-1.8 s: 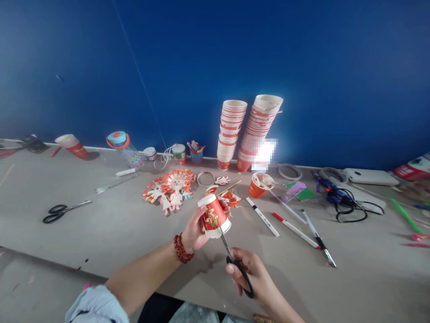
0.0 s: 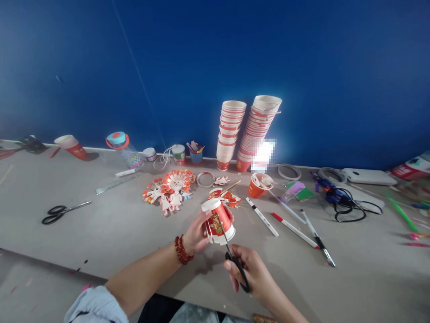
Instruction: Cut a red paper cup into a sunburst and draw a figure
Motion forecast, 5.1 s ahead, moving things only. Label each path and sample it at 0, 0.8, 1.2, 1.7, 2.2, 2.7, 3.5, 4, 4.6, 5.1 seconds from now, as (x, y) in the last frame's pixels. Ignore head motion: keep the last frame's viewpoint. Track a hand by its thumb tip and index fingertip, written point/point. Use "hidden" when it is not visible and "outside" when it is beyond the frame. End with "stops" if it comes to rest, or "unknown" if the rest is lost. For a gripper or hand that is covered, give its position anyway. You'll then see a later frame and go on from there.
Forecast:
red paper cup with slits: (219, 222) (220, 224) (220, 223) (215, 220) (210, 211) (211, 216) (213, 219) stops
black-handled scissors: (230, 254) (233, 250) (233, 249) (229, 251) (233, 274) (233, 260) stops
left hand: (212, 210)/(226, 208) (216, 213)/(227, 212) (216, 212)/(229, 213) (211, 205)/(220, 203) (199, 196)/(210, 193) (201, 198)/(214, 199) (203, 199)/(216, 202) stops
right hand: (224, 260)/(234, 268) (226, 257)/(234, 267) (224, 257)/(236, 265) (220, 259)/(235, 267) (233, 291)/(244, 288) (227, 270)/(240, 274) (223, 272)/(239, 272) stops

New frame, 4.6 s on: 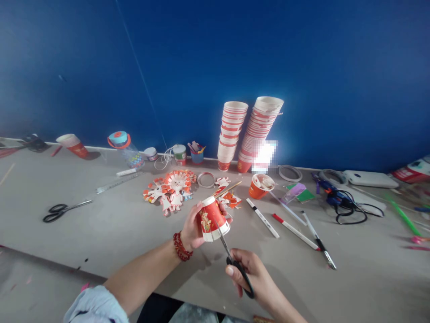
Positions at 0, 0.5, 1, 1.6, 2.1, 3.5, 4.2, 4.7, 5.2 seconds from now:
black-handled scissors: (231, 259) (231, 259) (230, 256) (230, 252) (231, 251) (234, 260) stops
left hand: (203, 200)/(218, 204) (204, 202)/(218, 204) (206, 204)/(221, 206) (209, 207)/(226, 211) (210, 209)/(227, 211) (206, 200)/(220, 202) stops
right hand: (222, 269)/(236, 273) (223, 271)/(238, 273) (224, 263)/(236, 272) (223, 259)/(237, 267) (221, 260)/(237, 266) (229, 269)/(242, 275) (228, 267)/(241, 272) (228, 264)/(238, 275) (228, 263)/(237, 276)

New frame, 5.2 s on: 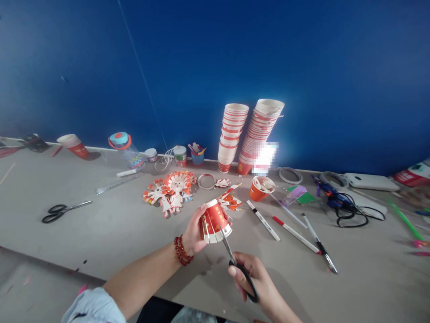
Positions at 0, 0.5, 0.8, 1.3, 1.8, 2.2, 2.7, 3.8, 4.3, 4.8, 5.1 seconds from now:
red paper cup with slits: (216, 222) (217, 224) (217, 223) (218, 226) (221, 229) (221, 229) (216, 224) stops
left hand: (206, 203)/(221, 204) (209, 205)/(222, 206) (209, 205)/(222, 206) (210, 207)/(224, 209) (214, 211)/(230, 213) (215, 212)/(230, 215) (212, 205)/(219, 205) stops
right hand: (228, 266)/(237, 279) (227, 267)/(238, 276) (228, 266)/(238, 279) (226, 263)/(236, 274) (225, 262)/(236, 272) (225, 260)/(237, 272) (218, 277)/(238, 278) (229, 272)/(241, 279) stops

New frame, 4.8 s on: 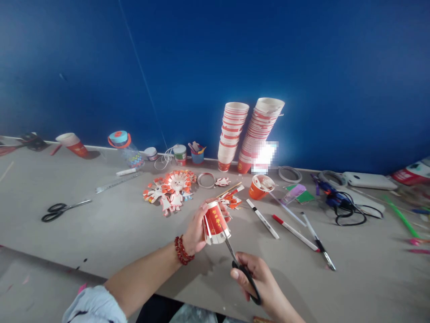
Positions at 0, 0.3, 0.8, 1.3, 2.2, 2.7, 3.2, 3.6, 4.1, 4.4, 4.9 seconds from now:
red paper cup with slits: (216, 223) (216, 223) (218, 226) (219, 227) (221, 230) (221, 230) (221, 230) (220, 229) (213, 216) (212, 221) (217, 227)
black-handled scissors: (236, 262) (236, 262) (237, 261) (236, 259) (235, 256) (236, 256) (238, 257) (238, 256) (262, 241) (263, 242) (265, 248)
left hand: (210, 202)/(218, 203) (209, 202)/(218, 202) (213, 205)/(219, 204) (214, 207)/(221, 205) (218, 210)/(225, 208) (219, 211)/(224, 207) (220, 212)/(224, 208) (220, 213)/(224, 208) (205, 196)/(221, 202) (210, 199)/(222, 206) (216, 203)/(228, 214)
right hand: (230, 269)/(245, 277) (229, 267)/(245, 276) (229, 268)/(244, 275) (228, 265)/(243, 274) (227, 262)/(240, 270) (226, 261)/(240, 270) (229, 262)/(243, 272) (227, 261)/(244, 270) (262, 252)/(272, 252) (271, 251)/(270, 244) (239, 223)/(233, 217)

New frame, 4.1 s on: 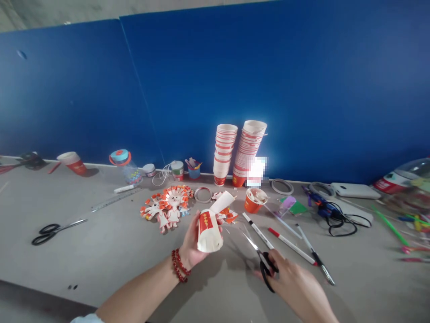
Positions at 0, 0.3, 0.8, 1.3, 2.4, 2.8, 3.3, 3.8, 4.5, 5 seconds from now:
red paper cup with slits: (210, 231) (210, 236) (214, 242) (228, 229) (234, 242) (234, 243) (230, 247) (236, 240) (226, 238) (226, 231)
black-handled scissors: (259, 255) (260, 256) (261, 260) (262, 268) stops
left hand: (201, 210)/(217, 216) (207, 214)/(218, 220) (213, 217)/(225, 227) (217, 232)/(229, 220) (229, 255)/(228, 223) (229, 254)/(230, 225) (226, 260)/(229, 229) (225, 252)/(228, 219) (226, 248)/(223, 220) (226, 242)/(227, 224)
right hand: (261, 269)/(271, 268) (270, 266)/(268, 259) (235, 236)/(229, 230) (237, 224)/(236, 229) (237, 229)/(236, 233) (237, 230)/(233, 227) (238, 231)/(231, 230) (239, 233)/(234, 233) (234, 231)/(232, 236) (233, 228)/(232, 231)

